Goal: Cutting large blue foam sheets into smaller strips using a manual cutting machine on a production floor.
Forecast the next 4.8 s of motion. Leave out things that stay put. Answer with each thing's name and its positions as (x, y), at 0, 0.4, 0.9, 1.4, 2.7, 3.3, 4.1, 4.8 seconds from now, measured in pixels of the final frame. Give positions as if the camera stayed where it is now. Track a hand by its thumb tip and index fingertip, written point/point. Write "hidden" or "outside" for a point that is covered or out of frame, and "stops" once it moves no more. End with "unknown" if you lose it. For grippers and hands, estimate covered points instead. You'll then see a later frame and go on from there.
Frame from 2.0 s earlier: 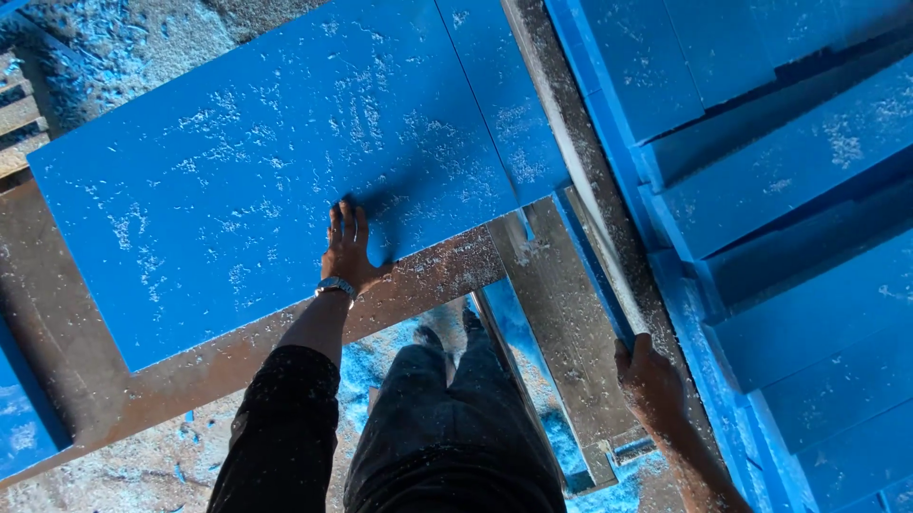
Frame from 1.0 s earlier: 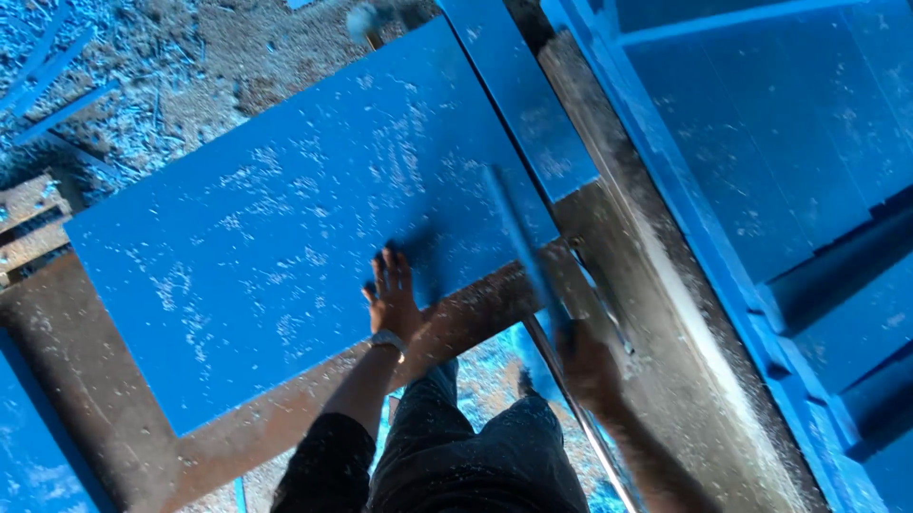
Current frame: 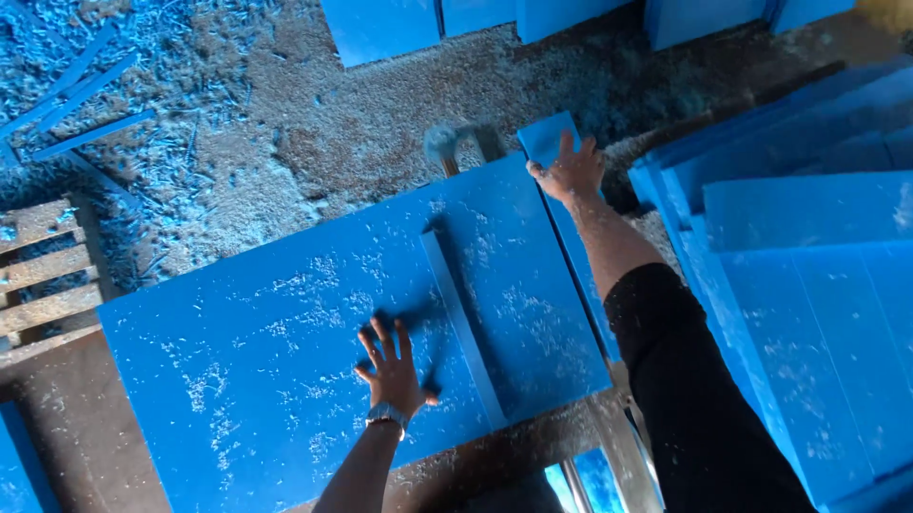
large blue foam sheet: (357, 342) (357, 342) (357, 342) (357, 342) (357, 342) (336, 381) (354, 411) (351, 408)
blue foam strip: (582, 235) (587, 241) (661, 169) (305, 464) (78, 423) (74, 494) stops
brown sliding saw table: (100, 442) (100, 442) (100, 442) (100, 442) (100, 442) (118, 466) (121, 430) (123, 465)
left hand: (437, 404)/(398, 323) (440, 405)/(397, 326) (436, 398)/(395, 326) (315, 492)/outside (132, 472)/(66, 488) (351, 271)/(331, 230) (362, 290)/(334, 249) (358, 299)/(318, 256)
right hand: (531, 165)/(570, 135) (535, 133)/(602, 105) (613, 131)/(798, 79) (459, 376)/(476, 294) (444, 455)/(465, 447) (401, 458)/(400, 469) (421, 485)/(434, 485) (471, 455)/(488, 464)

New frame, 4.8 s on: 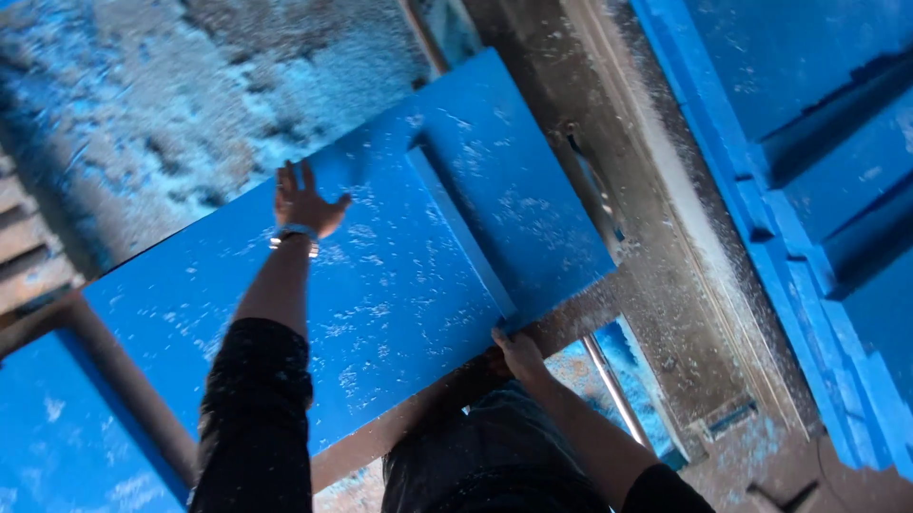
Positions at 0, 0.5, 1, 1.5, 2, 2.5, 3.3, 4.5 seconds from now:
large blue foam sheet: (364, 271) (375, 297) (400, 284) (398, 310) (391, 317) (405, 305) (438, 283) (401, 305)
brown sliding saw table: (150, 392) (152, 421) (163, 432) (215, 473) (167, 399) stops
left hand: (349, 198)/(303, 164) (409, 339)/(377, 305) (335, 364)/(331, 367) (220, 348)/(189, 358) (196, 351)/(194, 380) (248, 335)/(198, 347) (449, 337)/(406, 305) (215, 346)/(203, 358)
right hand: (484, 324)/(501, 341) (523, 335)/(529, 347) (531, 330)/(531, 350) (482, 367)/(497, 392) (498, 378)/(490, 406) (532, 392)/(548, 396) (663, 320)/(670, 298) (501, 395)/(506, 410)

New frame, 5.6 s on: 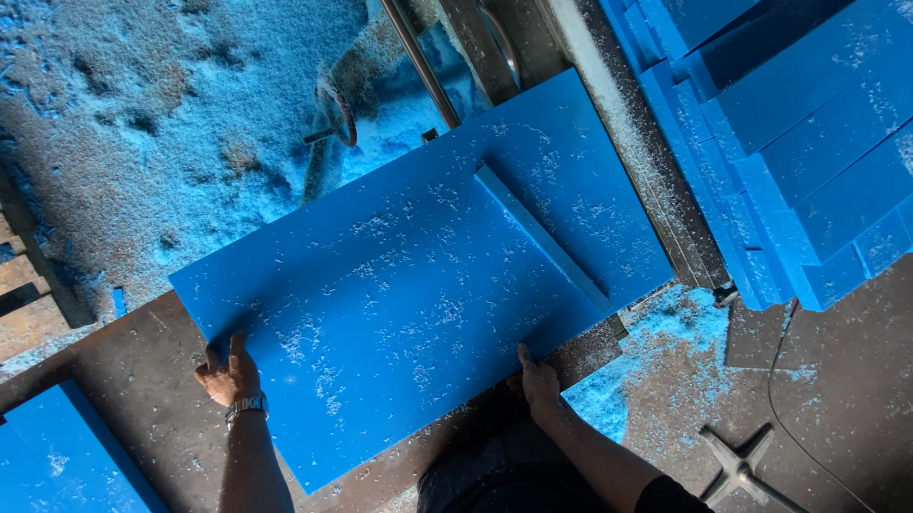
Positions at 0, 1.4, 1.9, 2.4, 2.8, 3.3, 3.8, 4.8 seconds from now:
large blue foam sheet: (428, 278) (472, 228) (453, 226) (457, 239) (452, 234) (454, 233) (453, 227) (447, 224)
thin blue push stick: (542, 237) (591, 215) (745, 326) (770, 337) (761, 327) (755, 319) (753, 320) (759, 312)
brown sliding saw table: (171, 413) (171, 413) (171, 413) (171, 413) (171, 413) (229, 395) (226, 391) (223, 404)
left hand: (237, 341)/(237, 336) (525, 319)/(518, 282) (522, 321)/(497, 281) (527, 327)/(494, 285) (519, 325)/(491, 280) (520, 318)/(489, 277) stops
right hand: (534, 374)/(521, 346) (622, 269)/(622, 275) (732, 390)/(727, 389) (749, 387)/(761, 394) (746, 380)/(763, 391) (744, 375)/(758, 386) (742, 372)/(756, 384) (743, 368)/(759, 377)

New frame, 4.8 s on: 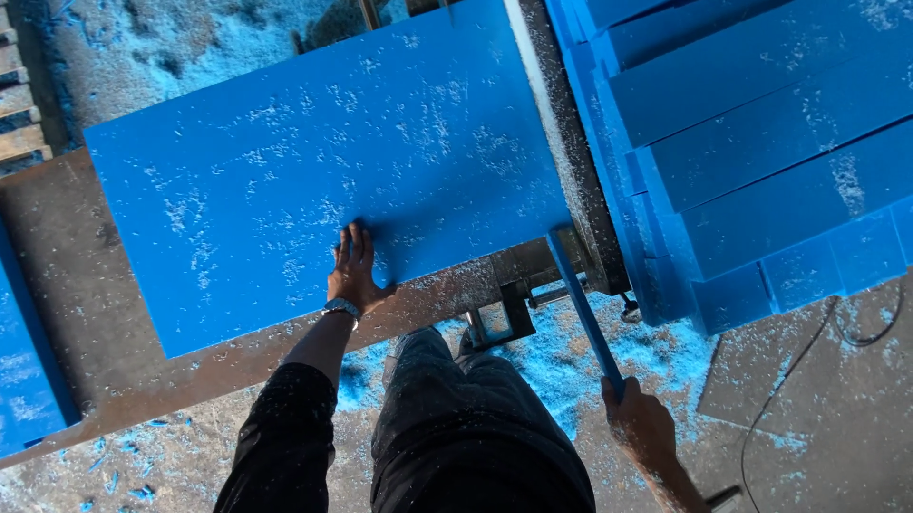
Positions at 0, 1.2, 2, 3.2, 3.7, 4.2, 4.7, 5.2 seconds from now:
large blue foam sheet: (331, 171) (332, 164) (326, 157) (302, 160) (293, 176) (296, 178) (319, 162) (319, 162)
thin blue push stick: (585, 313) (583, 284) (576, 257) (555, 201) (531, 161) (401, 196) (389, 181) (389, 181)
blue foam strip: hidden (501, 101) (492, 103) (477, 74) (463, 48) (469, 40) (495, 40) (504, 44)
brown sliding saw table: (93, 292) (112, 290) (123, 286) (138, 293) (141, 321) (130, 311) (106, 252) (106, 252)
left hand: (394, 284)/(364, 230) (395, 275)/(364, 223) (402, 269)/(367, 216) (401, 263)/(367, 213) (411, 273)/(373, 226) (408, 268)/(384, 240) (388, 274)/(347, 206) (383, 267)/(348, 199)
right hand: (604, 389)/(623, 404) (607, 365)/(626, 382) (614, 334)/(634, 353) (596, 283)/(623, 296) (582, 250)/(607, 257) (444, 282)/(472, 270) (484, 82)/(516, 40) (486, 65)/(520, 19)

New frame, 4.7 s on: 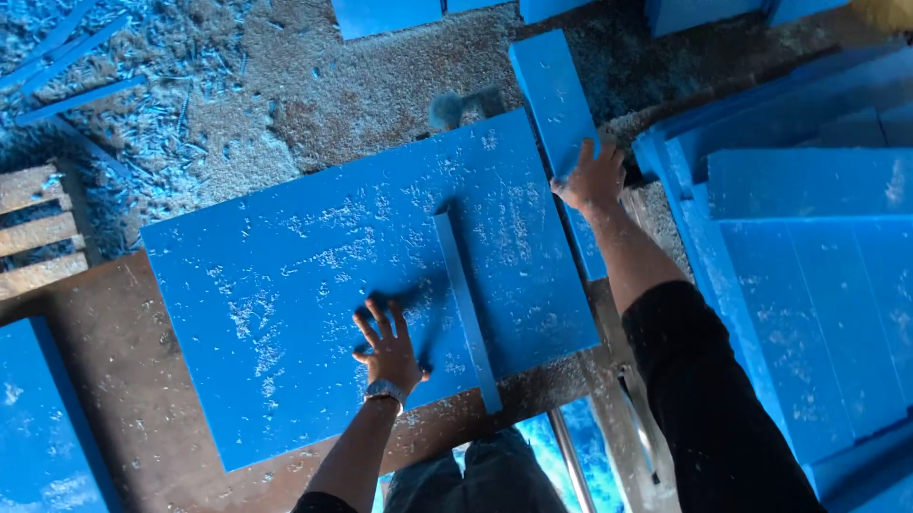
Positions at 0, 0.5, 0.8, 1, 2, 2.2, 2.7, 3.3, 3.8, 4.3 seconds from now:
large blue foam sheet: (374, 288) (374, 288) (374, 288) (374, 288) (374, 288) (374, 288) (374, 288) (374, 288) (368, 286) (380, 264)
blue foam strip: (571, 150) (587, 166) (491, 229) (338, 331) (46, 405) outside outside outside outside outside
brown sliding saw table: (157, 392) (157, 392) (157, 392) (157, 392) (157, 392) (157, 392) (157, 392) (157, 392) (130, 358) (138, 316)
left hand: (428, 378)/(392, 303) (424, 373)/(396, 298) (446, 328)/(417, 279) (354, 360)/(366, 341) (68, 424)/(82, 420) (0, 393)/(15, 397) (17, 370)/outside outside (341, 248)/(328, 218) (394, 176)/(368, 137)
right hand: (548, 181)/(587, 144) (562, 179)/(600, 133) (503, 233)/(513, 184) (339, 326)/(377, 272) (384, 360)/(397, 354) (396, 361)/(418, 358) (407, 376)/(427, 381) (420, 378)/(434, 384) (388, 379)/(395, 398) (432, 402)/(426, 375)

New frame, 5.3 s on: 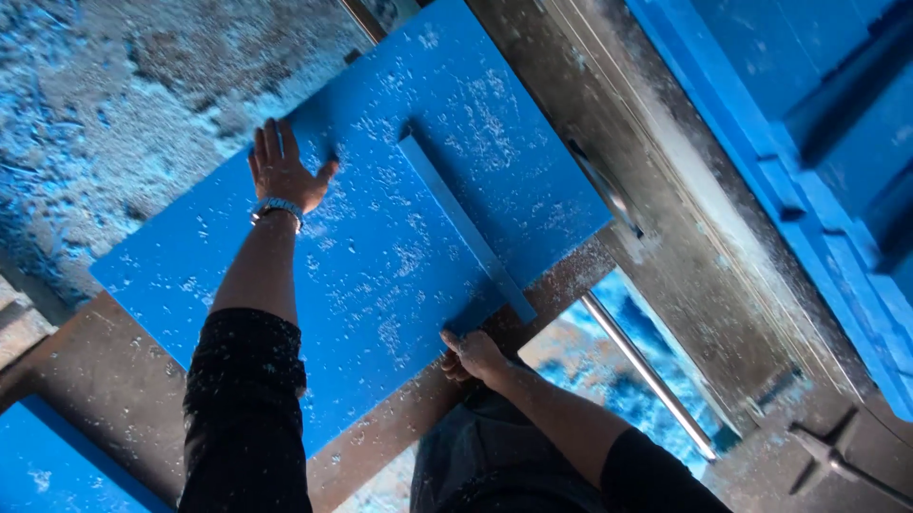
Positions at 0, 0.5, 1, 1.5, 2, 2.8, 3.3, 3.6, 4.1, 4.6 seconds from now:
large blue foam sheet: (357, 228) (370, 245) (358, 264) (370, 262) (373, 250) (359, 275) (373, 284) (372, 292) (374, 283) (363, 289)
brown sliding saw table: (128, 385) (165, 419) (154, 447) (151, 427) (154, 423) (125, 476) stops
left hand: (338, 166)/(283, 122) (372, 222)/(320, 194) (361, 228)/(309, 206) (368, 235)/(317, 214) (372, 238)/(319, 218) (339, 298)/(337, 299) (215, 361)/(179, 376) (209, 369)/(169, 381) (215, 362)/(201, 369) (199, 351)/(187, 365)
right hand: (443, 331)/(464, 351) (519, 335)/(527, 338) (560, 291)/(556, 279) (565, 274)/(572, 290) (526, 89)/(546, 69) (619, 324)/(625, 337) (537, 315)/(550, 338) (537, 334)/(546, 332) (546, 303)/(566, 318) (539, 310)/(556, 334)

